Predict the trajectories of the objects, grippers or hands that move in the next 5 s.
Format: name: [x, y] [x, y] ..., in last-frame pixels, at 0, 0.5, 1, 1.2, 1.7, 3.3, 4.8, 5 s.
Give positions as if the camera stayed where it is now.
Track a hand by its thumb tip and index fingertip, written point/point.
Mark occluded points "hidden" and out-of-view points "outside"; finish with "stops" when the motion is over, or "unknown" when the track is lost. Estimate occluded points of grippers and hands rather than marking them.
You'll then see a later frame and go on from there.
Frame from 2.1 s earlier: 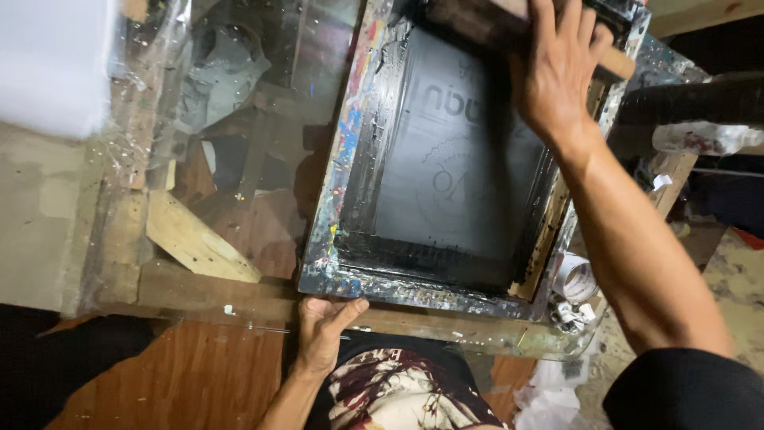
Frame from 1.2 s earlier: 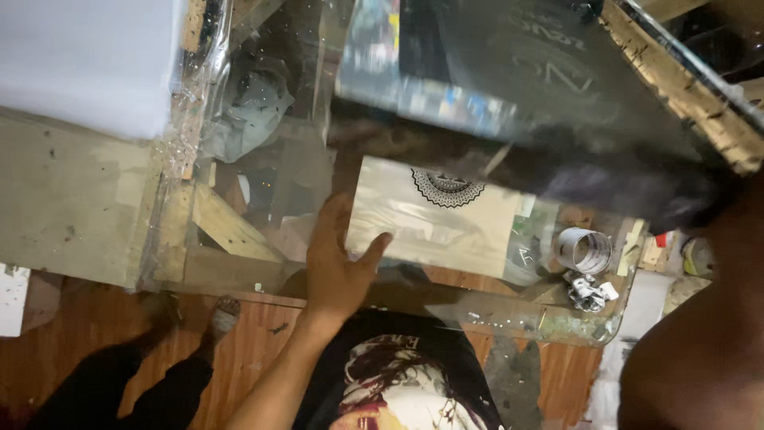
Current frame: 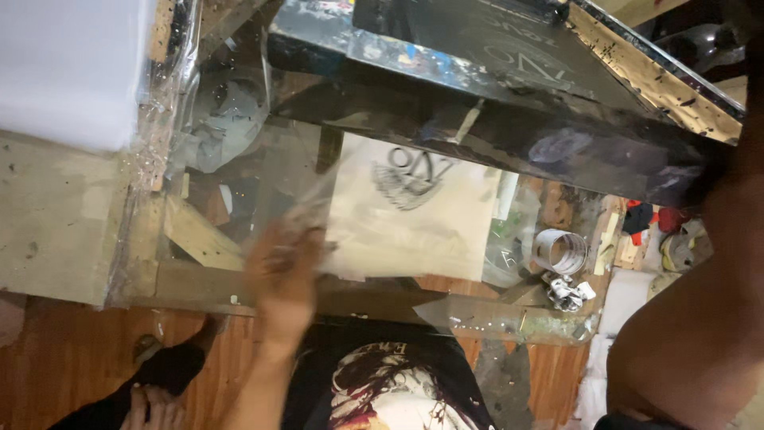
paint-spattered screen printing frame: [501, 72] [494, 86] [448, 120] [439, 130] [436, 126] [430, 130] hidden [500, 63]
wooden squeegee: hidden [665, 55] [510, 201] [506, 85] [474, 15] [465, 38] hidden hidden
clear plastic bag with logo: [400, 191] [185, 199] [164, 203] [164, 203] hidden hidden hidden hidden
clear plastic bag with logo: hidden [412, 229] hidden hidden hidden hidden [417, 194] [420, 186]
left hand: [318, 246]/[294, 218] [97, 303]/[24, 302] [378, 320]/[346, 295] [367, 301]/[335, 307] [366, 297]/[352, 284] [361, 278]/[356, 290] [340, 237]/[341, 235] [359, 244]/[340, 229]
right hand: [688, 125]/[716, 70] [693, 124]/[712, 115] [536, 219]/[533, 194] [515, 113]/[514, 83] [470, 36]/[462, 8] [460, 72]/[460, 29] unknown

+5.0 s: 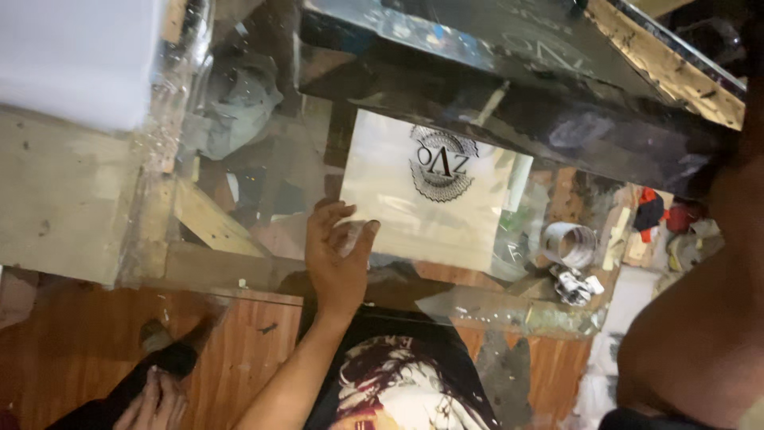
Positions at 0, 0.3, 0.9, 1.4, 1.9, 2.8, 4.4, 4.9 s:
paint-spattered screen printing frame: [513, 60] [521, 60] [503, 96] [461, 120] [454, 133] [442, 129] [528, 60] [518, 71]
wooden squeegee: hidden hidden [664, 81] [503, 213] [459, 212] [490, 28] hidden hidden
clear plastic bag with logo: [432, 179] [438, 190] [201, 148] [169, 200] hidden hidden hidden hidden
clear plastic bag with logo: hidden hidden [431, 230] [431, 230] [431, 230] [431, 230] [431, 230] [439, 180]
left hand: [370, 235]/[352, 220] [368, 236]/[371, 218] [143, 275]/[105, 264] [389, 308]/[372, 286] [368, 285]/[358, 273] [370, 277]/[356, 292] [371, 239]/[361, 229] [357, 249]/[370, 250]
right hand: [733, 167]/[725, 161] [754, 70]/[741, 36] [683, 110]/[705, 95] [523, 245]/[530, 212] [453, 234]/[449, 196] [477, 56]/[483, 27] [732, 139]/outside unknown

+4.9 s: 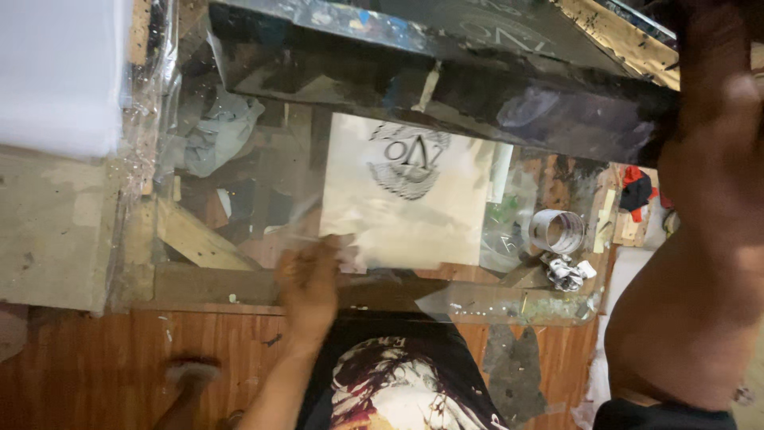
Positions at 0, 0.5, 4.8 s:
paint-spattered screen printing frame: [475, 56] [462, 70] [447, 59]
clear plastic bag with logo: [400, 173] [144, 164] [135, 177]
clear plastic bag with logo: hidden [397, 205] [438, 200]
left hand: [335, 249]/[349, 249] [89, 293]/[38, 278] [342, 229]/[333, 237]

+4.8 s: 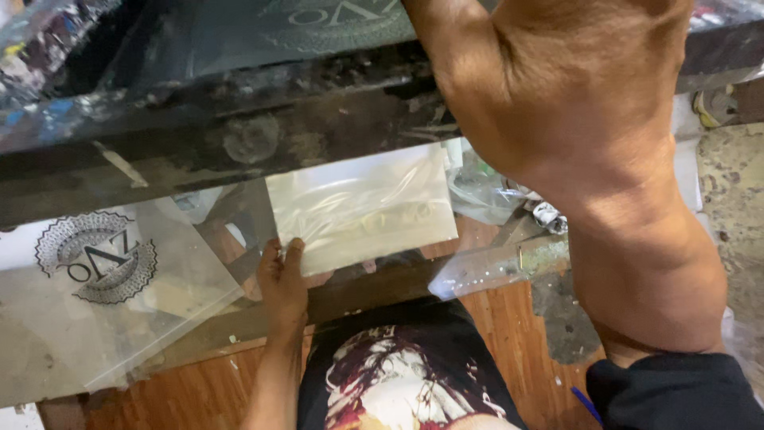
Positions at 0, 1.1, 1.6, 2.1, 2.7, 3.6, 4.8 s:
paint-spattered screen printing frame: [322, 54] [269, 78] [271, 90] [293, 100] [336, 132] [339, 135] [337, 128]
wooden squeegee: hidden hidden hidden hidden [411, 190] [321, 13] [330, 51]
clear plastic bag with logo: [361, 203] [351, 220] [340, 220] [332, 237] hidden hidden hidden
left hand: [299, 252]/[294, 262] [293, 261]/[274, 248] [290, 258]/[285, 252] [289, 259]/[279, 251] [337, 321]/[312, 324] [337, 301]/[317, 314] [330, 289]/[323, 311]
right hand: [508, 27]/[520, 43] outside outside/[468, 6] [464, 25]/[463, 17] [444, 214]/[428, 179] [334, 43]/[299, 4] [345, 87]/[315, 33]

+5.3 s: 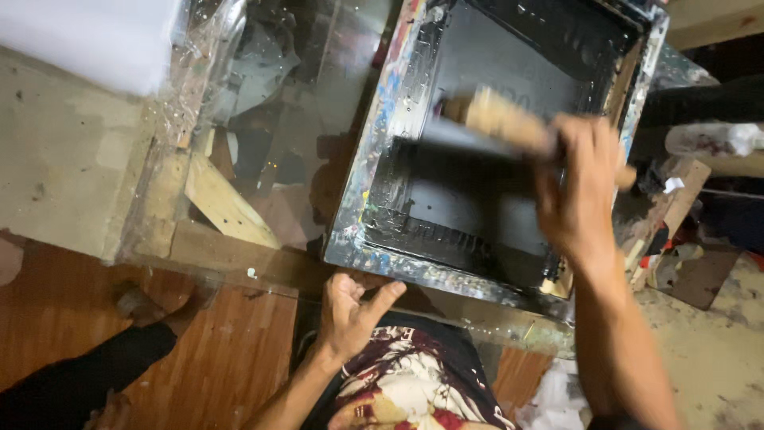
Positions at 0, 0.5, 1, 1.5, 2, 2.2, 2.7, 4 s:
paint-spattered screen printing frame: [501, 143] [578, 115] [644, 83] [613, 71] [607, 92] [624, 103] [608, 118] [490, 147]
wooden squeegee: [537, 137] hidden hidden hidden hidden hidden hidden [562, 36]
clear plastic bag with logo: hidden [525, 290] [525, 290] [525, 290] [525, 290] [535, 266] [382, 257] hidden
left hand: [399, 298]/[359, 308] [402, 275]/[378, 230] [388, 257]/[376, 234] [385, 250]/[379, 233] [410, 260]/[401, 238] [407, 258]/[410, 241] [243, 270]/[209, 237] [389, 312]/[360, 299]
right hand: [546, 175]/[551, 140] [752, 182]/outside outside outside outside outside outside [549, 66]/[551, 24]

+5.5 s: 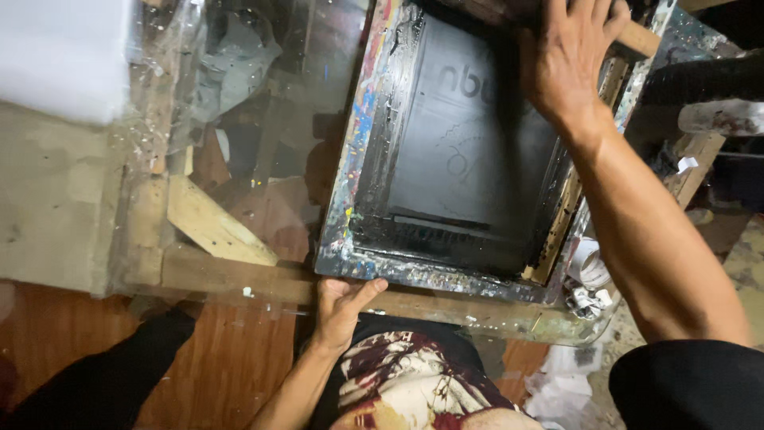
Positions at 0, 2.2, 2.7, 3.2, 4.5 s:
wooden squeegee: [561, 14] hidden hidden hidden [527, 154]
clear plastic bag with logo: [527, 370] [527, 370] [501, 277] [307, 273] [80, 388]
left hand: [386, 286]/[378, 284] [395, 269]/[385, 243] [387, 262]/[389, 244] [162, 303]/[99, 272] [389, 317]/[361, 316]

